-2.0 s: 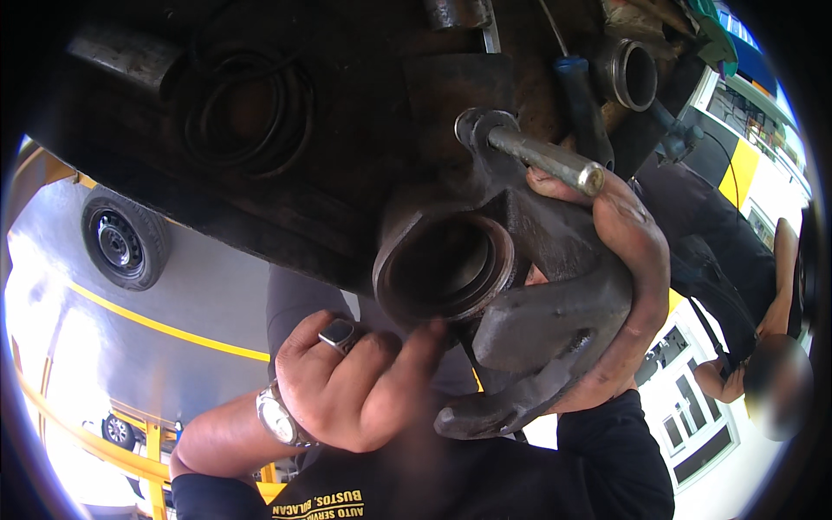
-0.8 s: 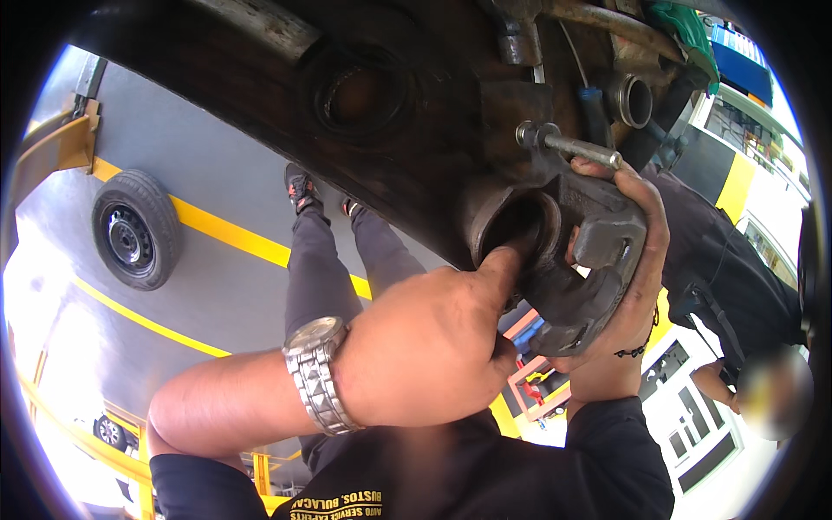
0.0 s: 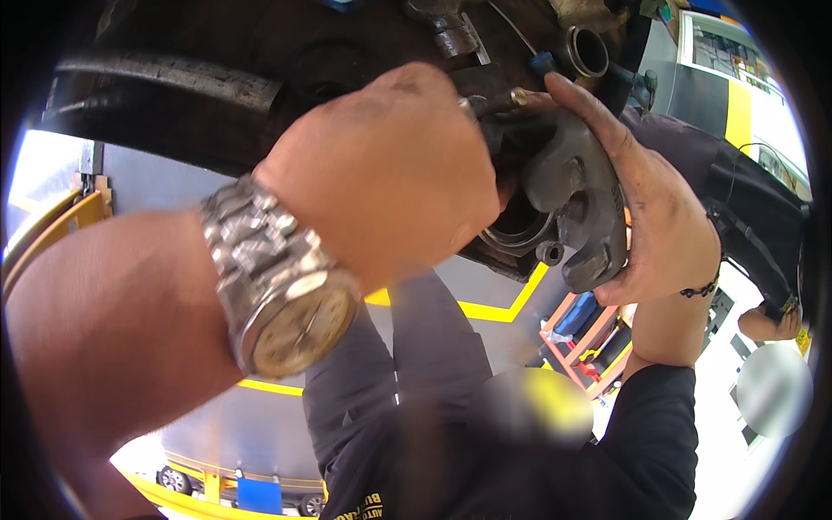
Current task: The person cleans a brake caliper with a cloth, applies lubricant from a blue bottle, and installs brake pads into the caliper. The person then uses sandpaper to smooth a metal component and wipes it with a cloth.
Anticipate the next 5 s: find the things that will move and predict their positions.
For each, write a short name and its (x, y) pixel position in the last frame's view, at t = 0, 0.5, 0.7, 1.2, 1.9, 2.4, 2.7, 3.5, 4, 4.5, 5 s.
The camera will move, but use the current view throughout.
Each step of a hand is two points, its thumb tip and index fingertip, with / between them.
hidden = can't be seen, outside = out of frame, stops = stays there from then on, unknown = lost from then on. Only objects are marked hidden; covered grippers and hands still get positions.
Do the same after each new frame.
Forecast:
grey metal brake caliper: (553, 188) (526, 207) (541, 193) (544, 178) (564, 148) stops
metal caliper piston: (585, 52) (585, 52) (585, 52) (585, 52) (585, 52) (622, 46) (645, 44) hidden hidden (492, 125) (411, 7)
left hand: (453, 192)/(442, 135) (535, 325)/(532, 224) (551, 299)/(534, 177) (497, 347)/(496, 312) (305, 350)/(289, 320) unknown
right hand: (564, 281)/(548, 78) (559, 269)/(557, 138) (566, 264)/(572, 130) (585, 214)/(600, 136) (595, 111)/(599, 112) (530, 41)/(554, 31) (625, 52)/(651, 45) unknown

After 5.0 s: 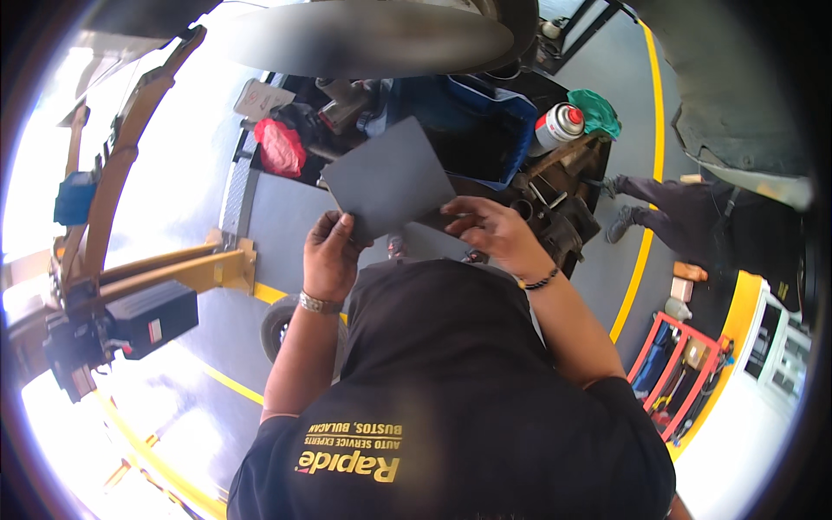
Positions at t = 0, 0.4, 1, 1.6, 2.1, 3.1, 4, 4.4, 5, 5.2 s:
dark grey sandpaper sheet: (389, 178) (382, 184) (348, 204) (395, 161) (463, 251) (601, 268) (544, 228) (531, 263) (603, 286) (581, 285)
dark grey sandpaper offcut: hidden hidden hidden hidden hidden hidden hidden hidden (343, 203) (293, 149)
left hand: (342, 216)/(345, 215) (355, 180)/(338, 145) (268, 162)/(268, 154) (347, 228)/(327, 219) (467, 247)/(492, 202) (639, 226)/(634, 207) (541, 176)/(533, 167) (507, 205)/(500, 200) (323, 152)/(326, 151) (257, 128)/(256, 127)
right hand: (463, 224)/(458, 207) (423, 204)/(428, 200) (451, 233)/(454, 224) (402, 172)/(455, 116) (497, 214)/(513, 199) (644, 230)/(651, 217) (601, 215)/(579, 206) (585, 242)/(568, 241) (640, 286)/(642, 270) (621, 279)/(618, 269)

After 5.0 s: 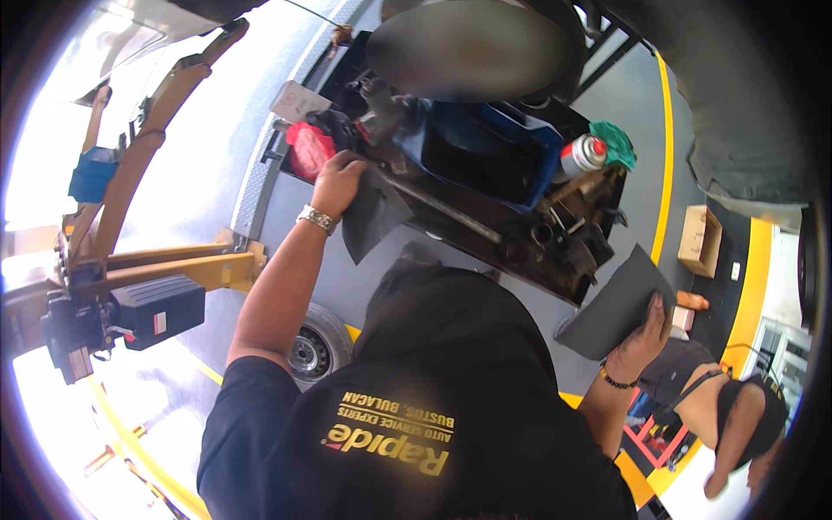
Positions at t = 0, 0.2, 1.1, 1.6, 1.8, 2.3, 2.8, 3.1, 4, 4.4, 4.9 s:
metal caliper piston: (542, 234) (542, 234) (542, 234) (542, 234) (542, 234) (542, 234) (542, 234) (542, 234) (542, 234) (542, 234) (566, 244)
dark grey sandpaper sheet: (616, 307) (596, 306) (553, 273) (569, 240) (573, 240) (560, 218) (553, 233) (554, 234) (591, 293) (588, 335) (593, 295)
dark grey sandpaper offcut: (373, 213) (324, 156) hidden hidden hidden hidden hidden hidden hidden hidden hidden
left hand: (358, 161)/(360, 160) (290, 131)/(288, 130) (314, 62)/(311, 58) (531, 279)/(577, 211) (551, 272)/(562, 203) (569, 253)/(533, 210) (547, 215)/(540, 214) (546, 211)/(540, 215) (574, 306)/(577, 297) (541, 340)/(546, 331) (542, 241)/(542, 231)
right hand: (650, 307)/(652, 293) (633, 301)/(630, 292) (589, 280)/(584, 269) (592, 232)/(576, 223) (607, 227)/(592, 213) (577, 233)/(567, 229) (579, 227)/(566, 239) (584, 224)/(569, 239) (592, 311)/(608, 297) (624, 346)/(633, 336) (612, 307)/(620, 307)

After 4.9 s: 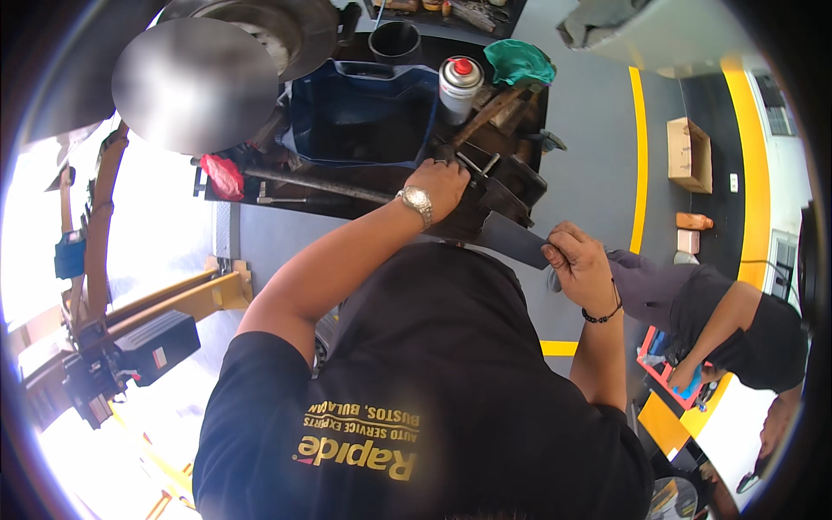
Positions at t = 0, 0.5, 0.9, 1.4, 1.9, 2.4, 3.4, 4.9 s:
metal caliper piston: (462, 189) (487, 195) (427, 176) (314, 150) (342, 183) (392, 140) (337, 185) (343, 166)
dark grey sandpaper sheet: (515, 240) (514, 234) (419, 207) (349, 197) (363, 196) (411, 105) (368, 229) (357, 223)
left hand: (457, 191)/(455, 181) (471, 217)/(464, 192) (398, 184)/(406, 173) (289, 152)/(297, 143) (350, 152)/(363, 134) (347, 163)/(370, 103) (315, 236)/(332, 141) (345, 204)/(328, 130)
right hand: (545, 251)/(556, 248) (548, 222)/(538, 188) (422, 206)/(429, 135) (390, 180)/(340, 154) (373, 175)/(362, 142) (346, 192)/(409, 91) (375, 196)/(339, 176) (325, 195)/(335, 163)

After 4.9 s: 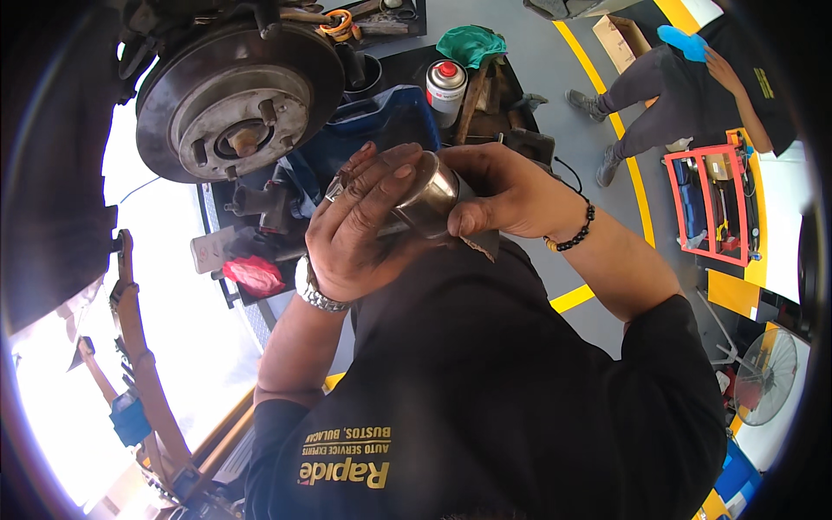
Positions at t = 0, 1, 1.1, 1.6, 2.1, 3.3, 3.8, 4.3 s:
metal caliper piston: (429, 195) (395, 254) (399, 249) (424, 202) (425, 160) (456, 239) (461, 206) (439, 191)
dark grey sandpaper sheet: (478, 237) (458, 276) (458, 277) (463, 256) hidden (496, 277) (488, 244) hidden
left hand: (439, 231)/(416, 163) (400, 284)/(412, 205) (402, 278)/(421, 200) (426, 205)/(423, 175) (445, 161)/(430, 146) (458, 244)/(465, 218) (462, 209)/(457, 192) (445, 190)/(432, 177)
right hand: (449, 222)/(415, 196) (435, 238)/(388, 257) (434, 247)/(388, 261) (423, 247)/(416, 230) (436, 213)/(440, 196) (464, 287)/(444, 276) (468, 251)/(440, 227) (446, 236)/(431, 205)

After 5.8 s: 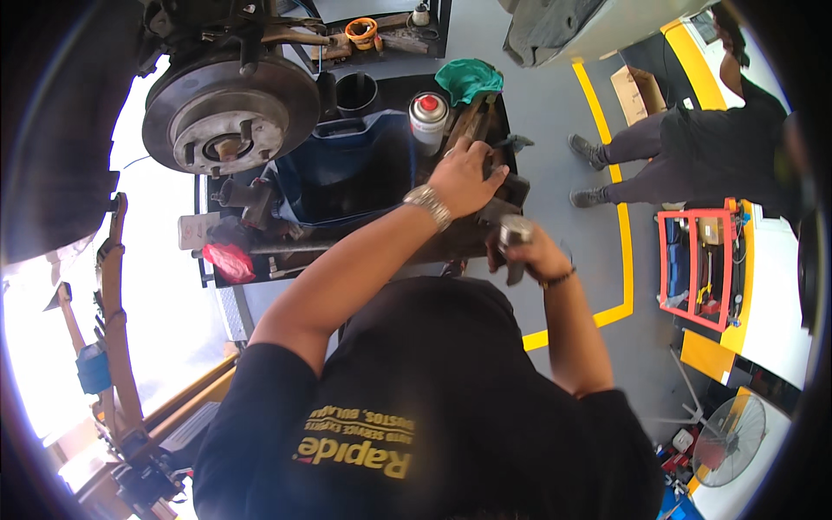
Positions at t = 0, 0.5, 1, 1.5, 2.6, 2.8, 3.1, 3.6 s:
metal caliper piston: (515, 234) (583, 264) (442, 220) hidden hidden (359, 229) (358, 244) (334, 261)
dark grey sandpaper sheet: (512, 268) (571, 282) (455, 249) (396, 294) hidden hidden (383, 278) (370, 302)
green cloth: (469, 79) (521, 95) (304, 255) (333, 271) (287, 254) (224, 260) (235, 262) (235, 262)
left hand: (502, 170)/(487, 154) (518, 122)/(520, 102) (259, 259)/(282, 232) (353, 290)/(359, 249) (335, 261)/(325, 241) (239, 249)/(218, 236) (281, 256)/(258, 230) (333, 274)/(342, 239)
right hand: (508, 257)/(491, 242) (576, 277)/(561, 262) (447, 253)/(425, 236) (369, 297)/(355, 278) (353, 286)/(348, 260) (359, 266)/(356, 246) (363, 280)/(358, 265) (341, 302)/(335, 301)

